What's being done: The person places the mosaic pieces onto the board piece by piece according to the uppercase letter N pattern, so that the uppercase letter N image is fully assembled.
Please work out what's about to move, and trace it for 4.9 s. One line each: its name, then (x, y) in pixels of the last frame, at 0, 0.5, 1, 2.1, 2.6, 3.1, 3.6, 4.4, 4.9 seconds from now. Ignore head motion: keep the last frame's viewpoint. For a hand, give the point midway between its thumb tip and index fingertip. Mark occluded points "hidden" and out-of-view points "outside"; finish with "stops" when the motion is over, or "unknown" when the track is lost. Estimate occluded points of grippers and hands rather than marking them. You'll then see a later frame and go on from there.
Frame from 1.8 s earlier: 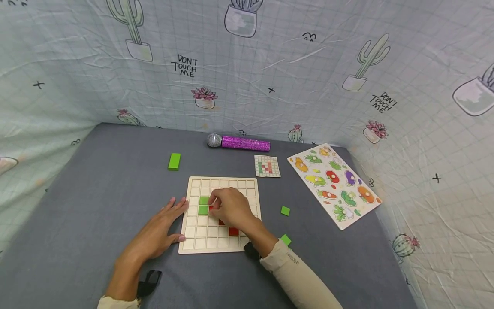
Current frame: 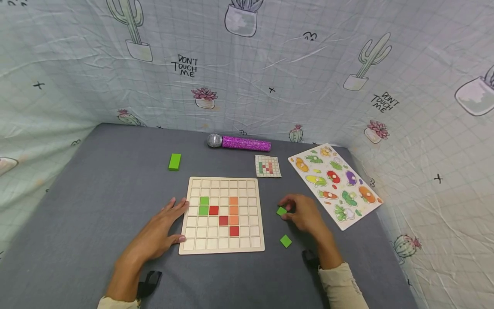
small green square tile: (282, 211) (272, 213) (255, 213) (216, 221) (204, 220) stops
right hand: (280, 212) (271, 213) (256, 212) (217, 220) (204, 219) (203, 220) (216, 225) (264, 230) (281, 235)

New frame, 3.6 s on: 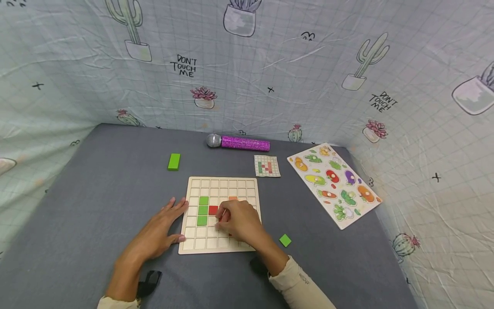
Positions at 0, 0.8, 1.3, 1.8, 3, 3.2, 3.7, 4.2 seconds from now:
small green square tile: (286, 240) (285, 240) (285, 240) (282, 239) (255, 235) (248, 236) (229, 233) (209, 232)
right hand: (216, 224) (263, 229) (280, 234) (278, 240) (252, 234) (245, 235) (229, 234) (210, 230)

